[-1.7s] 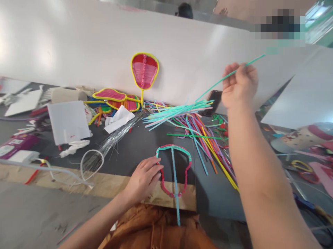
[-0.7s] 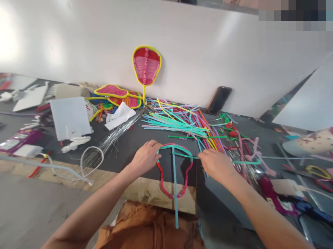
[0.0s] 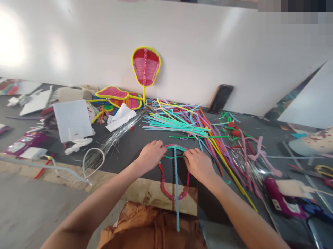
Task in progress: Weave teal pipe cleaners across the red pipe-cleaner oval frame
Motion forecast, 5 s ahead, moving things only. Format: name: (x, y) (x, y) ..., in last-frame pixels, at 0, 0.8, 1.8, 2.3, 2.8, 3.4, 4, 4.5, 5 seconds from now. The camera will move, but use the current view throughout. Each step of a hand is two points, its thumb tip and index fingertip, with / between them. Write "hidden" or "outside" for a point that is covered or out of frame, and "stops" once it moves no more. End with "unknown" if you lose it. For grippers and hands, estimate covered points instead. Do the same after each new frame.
red pipe-cleaner oval frame with blue stem: (176, 174) (174, 169) (171, 166) stops
teal pipe cleaner: (183, 157) (175, 146) (172, 141) (171, 141) (172, 140) (172, 141) (171, 145) (177, 140) (177, 142)
left hand: (162, 153)/(163, 154) (159, 144)/(164, 140) (163, 142)/(166, 137) (157, 134)/(156, 137) (163, 139)/(164, 141) (169, 142)/(173, 141) (169, 142)/(174, 143) (173, 142)/(174, 144) (171, 141)/(170, 143)
right hand: (186, 156)/(185, 158) (184, 153)/(185, 155) (179, 144)/(181, 146) (179, 144)/(180, 145) (179, 144)/(180, 144) (179, 143)/(180, 144) (177, 144)/(179, 145) (191, 143)/(191, 144) (180, 142)/(178, 142)

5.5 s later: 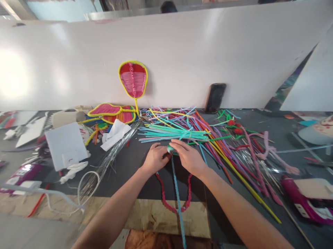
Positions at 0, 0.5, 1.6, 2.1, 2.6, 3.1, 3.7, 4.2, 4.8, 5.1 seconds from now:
red pipe-cleaner oval frame with blue stem: (175, 183) (173, 182) (176, 185) (172, 180) (172, 180) (172, 180) (175, 194) (179, 203) (177, 199) (176, 201)
teal pipe cleaner: (172, 150) (171, 153) (173, 151) (173, 153) (172, 153) (173, 154) (174, 164) (178, 171) (173, 169) (173, 170)
left hand: (170, 154)/(172, 155) (165, 152)/(166, 154) (177, 172)/(185, 164) (167, 153)/(168, 154) (162, 156)/(167, 156) (169, 154)/(167, 149) (171, 166)/(170, 161) (174, 173)/(175, 168) (173, 170)/(174, 165) (174, 172)/(175, 168)
right hand: (178, 151)/(170, 145) (180, 157)/(178, 159) (182, 158)/(179, 157) (181, 155)/(177, 155) (181, 156)/(176, 156) (181, 157)/(181, 158) (183, 167)/(180, 161) (187, 166)/(181, 161) (181, 173)/(184, 172) (180, 173)/(176, 167)

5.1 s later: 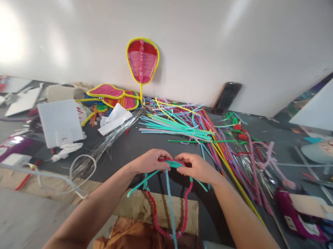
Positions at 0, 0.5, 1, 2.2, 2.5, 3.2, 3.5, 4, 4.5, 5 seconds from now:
red pipe-cleaner oval frame with blue stem: (170, 197) (175, 197) (178, 199) (183, 192) (181, 190) (182, 188) (184, 187) (181, 190) (181, 184) (177, 178)
teal pipe cleaner: (171, 165) (174, 166) (176, 166) (180, 160) (180, 159) (181, 157) (183, 157) (181, 158) (182, 153) (182, 151)
left hand: (172, 168)/(173, 164) (171, 172)/(175, 156) (172, 171)/(178, 157) (170, 167)/(172, 154) (169, 158)/(172, 150) (167, 156)/(169, 158) (167, 156)/(165, 159) (168, 164)/(167, 164) (167, 148)/(167, 151) (166, 148)/(163, 154)
right hand: (178, 170)/(174, 163) (176, 167)/(180, 171) (177, 171)/(172, 159) (184, 161)/(179, 157) (185, 160)/(181, 157) (185, 158)/(181, 154) (186, 158)/(182, 153) (183, 159)/(179, 154) (186, 154)/(182, 149) (195, 143)/(185, 142)

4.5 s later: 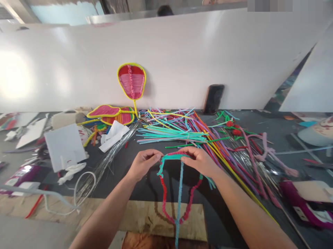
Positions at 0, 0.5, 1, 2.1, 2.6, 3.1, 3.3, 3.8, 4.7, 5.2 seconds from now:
red pipe-cleaner oval frame with blue stem: (180, 188) (176, 183) (164, 173) (164, 171) (163, 181) (166, 189) (166, 188) (163, 186) stops
teal pipe cleaner: (178, 158) (178, 155) (166, 145) (167, 145) (168, 153) (172, 162) (173, 162) (170, 159) stops
left hand: (162, 155)/(164, 158) (162, 155)/(161, 161) (150, 146)/(149, 150) (151, 146)/(151, 146) (165, 156)/(170, 150) (169, 164)/(170, 160) (170, 162)/(172, 160) (165, 160)/(168, 159) stops
right hand: (182, 158)/(178, 153) (189, 146)/(180, 147) (182, 155)/(178, 149) (184, 153)/(181, 155) (182, 161)/(181, 164) (179, 167)/(179, 170) (179, 169)/(179, 167) (182, 166)/(179, 166) (181, 162)/(182, 167) (181, 163)/(182, 168)

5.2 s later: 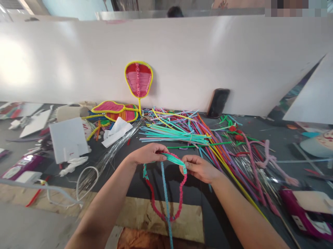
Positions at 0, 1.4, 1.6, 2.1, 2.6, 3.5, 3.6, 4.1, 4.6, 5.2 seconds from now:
red pipe-cleaner oval frame with blue stem: (165, 185) (168, 178) (170, 181) (171, 189) (166, 188) (166, 190) (165, 190) (165, 190) (165, 188) (163, 190)
teal pipe cleaner: (173, 159) (171, 152) (174, 156) (174, 161) (173, 160) (177, 164) stops
left hand: (168, 159)/(168, 158) (168, 153)/(167, 152) (170, 157)/(171, 156) (172, 163)/(172, 162) (177, 165)/(180, 161) (177, 164)/(179, 163) stops
right hand: (184, 163)/(184, 168) (182, 153)/(182, 159) (184, 153)/(181, 153) (180, 162)/(181, 169) (181, 163)/(178, 168) (182, 166)/(179, 165) (181, 166)/(182, 168) (183, 165)/(183, 169) (182, 165)/(181, 170) (182, 168)/(181, 172)

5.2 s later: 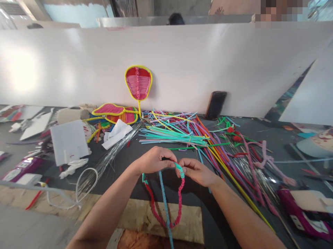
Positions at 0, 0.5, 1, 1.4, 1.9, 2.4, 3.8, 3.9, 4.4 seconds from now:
red pipe-cleaner oval frame with blue stem: (163, 190) (165, 185) (166, 184) (167, 184) (166, 185) (169, 185) (171, 175) (171, 174) (168, 183)
teal pipe cleaner: (177, 166) (176, 161) (175, 156) (175, 157) (175, 158) (176, 158) (171, 148) (171, 147) (171, 155)
left hand: (176, 165)/(178, 166) (174, 160)/(175, 161) (172, 155)/(173, 157) (173, 155)/(174, 157) (173, 156)/(174, 158) (174, 157)/(175, 158) (163, 144)/(163, 148) (161, 146)/(161, 148) (162, 156)/(163, 157)
right hand: (181, 169)/(180, 172) (182, 161)/(178, 155) (180, 159)/(179, 158) (177, 160)/(176, 158) (178, 158)/(177, 164) (181, 162)/(177, 152) (188, 151)/(188, 155) (188, 150)/(189, 154) (196, 145)/(188, 147)

